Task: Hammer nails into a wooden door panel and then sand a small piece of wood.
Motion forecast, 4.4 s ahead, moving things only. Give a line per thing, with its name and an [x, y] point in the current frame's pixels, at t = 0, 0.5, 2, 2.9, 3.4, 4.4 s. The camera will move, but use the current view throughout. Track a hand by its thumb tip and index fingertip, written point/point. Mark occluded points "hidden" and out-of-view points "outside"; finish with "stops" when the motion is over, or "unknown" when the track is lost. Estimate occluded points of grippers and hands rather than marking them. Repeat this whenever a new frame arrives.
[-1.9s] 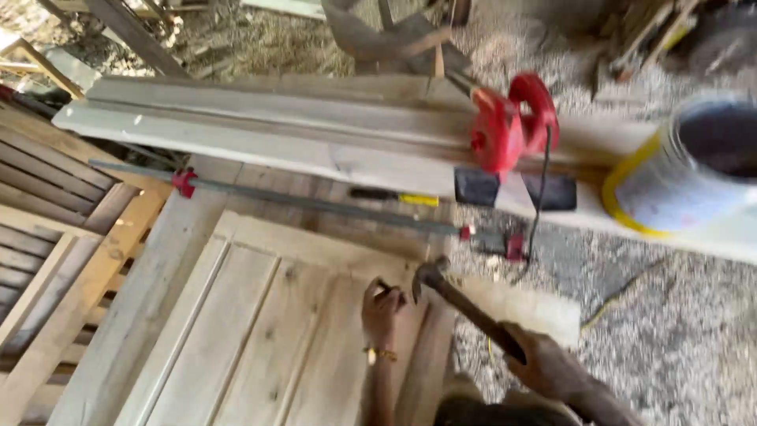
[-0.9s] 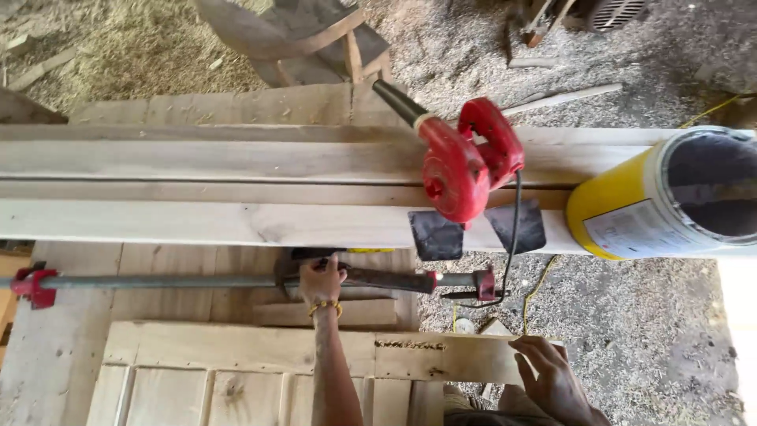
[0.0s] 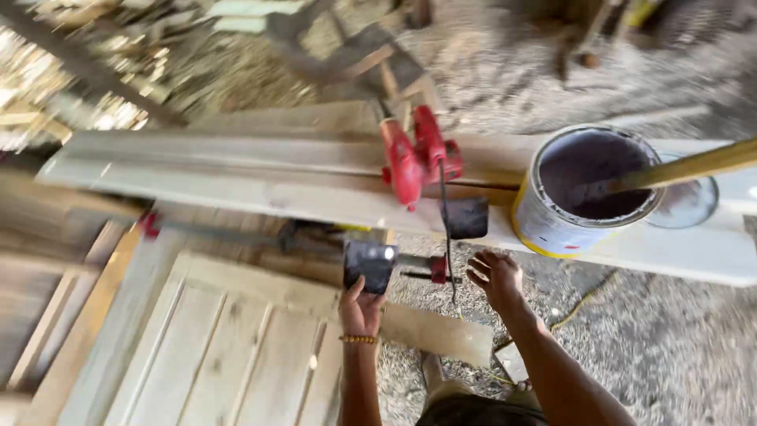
square metal scraper blade: [368, 266] [388, 376] outside outside outside outside
square metal scraper blade: [465, 218] [480, 235] outside outside outside outside
left hand: [362, 285]/[357, 272] [367, 366]/[374, 347] outside/[427, 425] outside [444, 398]/[449, 371] outside
right hand: [476, 252]/[474, 258] [477, 245]/[479, 245] outside outside outside outside

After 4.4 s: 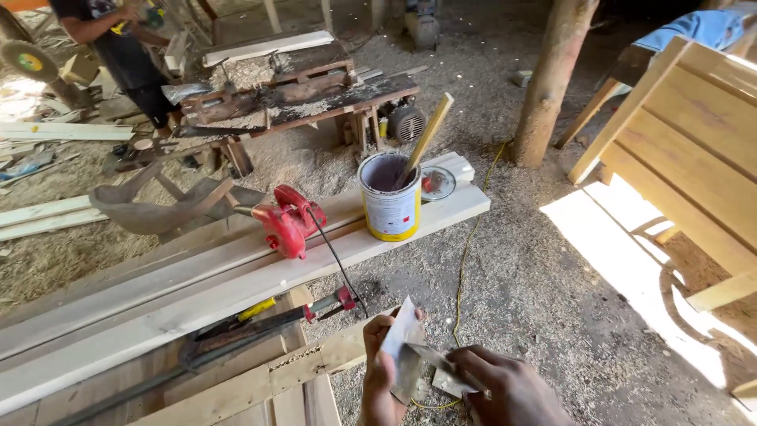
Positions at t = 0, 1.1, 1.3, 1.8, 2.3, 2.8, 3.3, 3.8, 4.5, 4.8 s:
square metal scraper blade: [403, 348] [404, 330] [430, 353] [406, 319] [408, 314] [403, 315] [405, 334] [431, 354] [445, 355] [405, 305]
square metal scraper blade: [445, 366] [411, 401] [443, 323] [401, 375] [406, 356] [406, 355] [473, 295] [494, 389] [459, 322] [487, 351]
left hand: [386, 351]/[395, 312] [399, 361]/[406, 291] [405, 348]/[416, 308] [359, 317]/[410, 292] [390, 326]/[414, 295] [386, 346]/[390, 293] [424, 372]/[403, 306] [422, 389]/[422, 297] [440, 374]/[450, 345] [396, 325]/[387, 312]
right hand: [459, 375]/[447, 352] [419, 376]/[413, 332] [431, 330]/[433, 298] [407, 397]/[397, 349] [405, 380]/[405, 328] [409, 359]/[409, 320] [469, 302]/[466, 284] [498, 407]/[489, 374] [448, 374]/[456, 320] [472, 365]/[470, 345]

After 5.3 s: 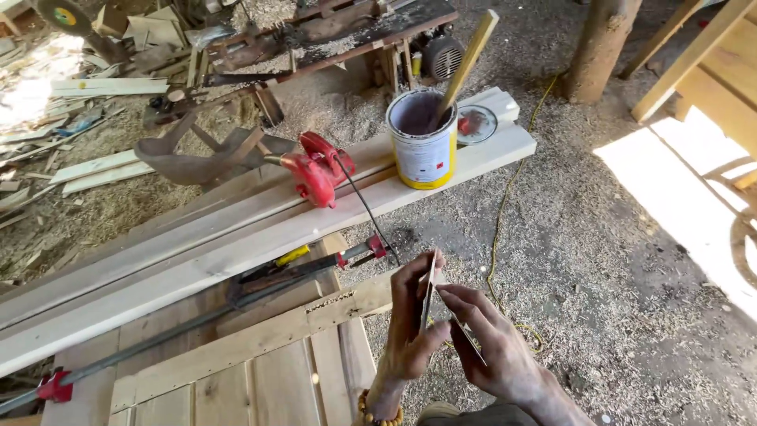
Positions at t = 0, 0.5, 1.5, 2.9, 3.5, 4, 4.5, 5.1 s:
square metal scraper blade: [428, 293] [424, 278] [429, 280] [413, 287] [412, 286] [412, 309] [418, 313] [418, 293]
square metal scraper blade: [467, 335] [443, 341] [447, 304] [438, 324] [420, 360] [449, 353] [468, 308] [415, 350]
left hand: [446, 331]/[428, 257] [399, 326]/[426, 250] [428, 320]/[421, 249] [400, 280]/[391, 262] [391, 265]/[414, 253] [400, 268]/[403, 276] [405, 280]/[414, 272] [361, 276]/[430, 262]
right hand: [452, 329]/[440, 293] [447, 342]/[432, 292] [436, 323]/[430, 268] [431, 325]/[423, 296] [424, 385]/[408, 322] [448, 332]/[431, 299] [438, 336]/[437, 288] [425, 356]/[403, 314]

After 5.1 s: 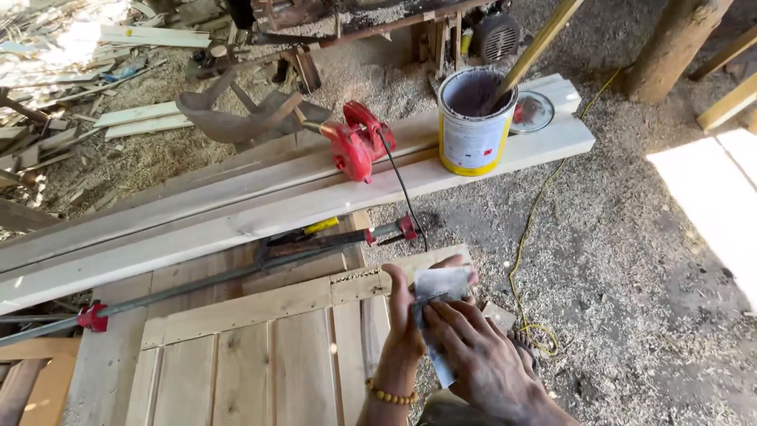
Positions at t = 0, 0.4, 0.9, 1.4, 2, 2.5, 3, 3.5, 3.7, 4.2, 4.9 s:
square metal scraper blade: [442, 288] [434, 283] [426, 273] [420, 273] [406, 308] [420, 334] [426, 355] [440, 345] [438, 335] [446, 334] [443, 331]
square metal scraper blade: [434, 347] [429, 340] [433, 325] [426, 335] [488, 296] [493, 356] [519, 380] [547, 289] [487, 376] [527, 367] [545, 340]
left hand: [385, 263]/[458, 256] [375, 295]/[455, 260] [412, 306]/[434, 255] [406, 310]/[414, 259] [384, 290]/[401, 269] [403, 305]/[418, 292] [418, 316]/[432, 307] [433, 324]/[436, 324] [443, 333]/[433, 322] [446, 346]/[451, 334] [434, 305]/[436, 309]
right hand: [444, 353]/[426, 309] [435, 366]/[416, 304] [428, 336]/[421, 288] [422, 324]/[426, 277] [480, 304]/[466, 267] [488, 343]/[464, 308] [504, 321]/[487, 287] [536, 318]/[513, 292] [500, 336]/[487, 314] [524, 325]/[505, 297] [534, 339]/[532, 313]

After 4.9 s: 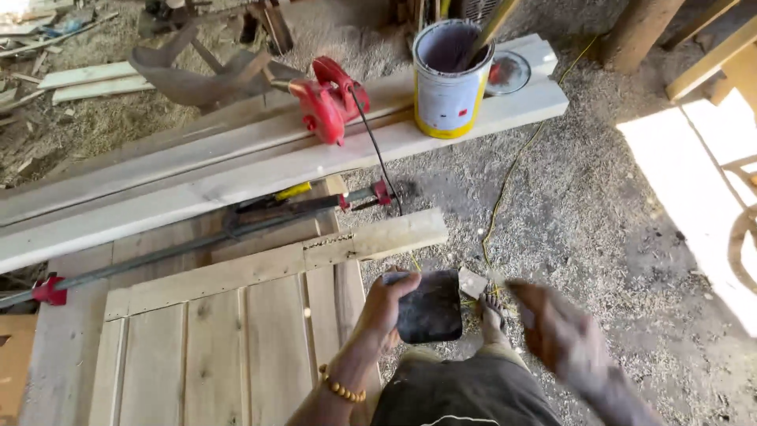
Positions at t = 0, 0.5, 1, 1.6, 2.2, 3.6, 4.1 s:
square metal scraper blade: [427, 306] [435, 324] [435, 319] [423, 323] [432, 256] [381, 249] [408, 270]
square metal scraper blade: [526, 310] [490, 290] [467, 258] [427, 273] [438, 319] [504, 268] [500, 273]
left hand: [417, 280]/[419, 285] [427, 292]/[449, 281] [418, 275]/[450, 270] [401, 281]/[403, 266] [385, 260]/[391, 253] [364, 279]/[378, 301] [401, 292]/[400, 274]
right hand: [516, 310]/[514, 285] [510, 261]/[506, 268] [443, 305]/[443, 248] [450, 307]/[438, 300] [458, 342]/[454, 322] [512, 270]/[509, 248] [510, 270]/[525, 242]

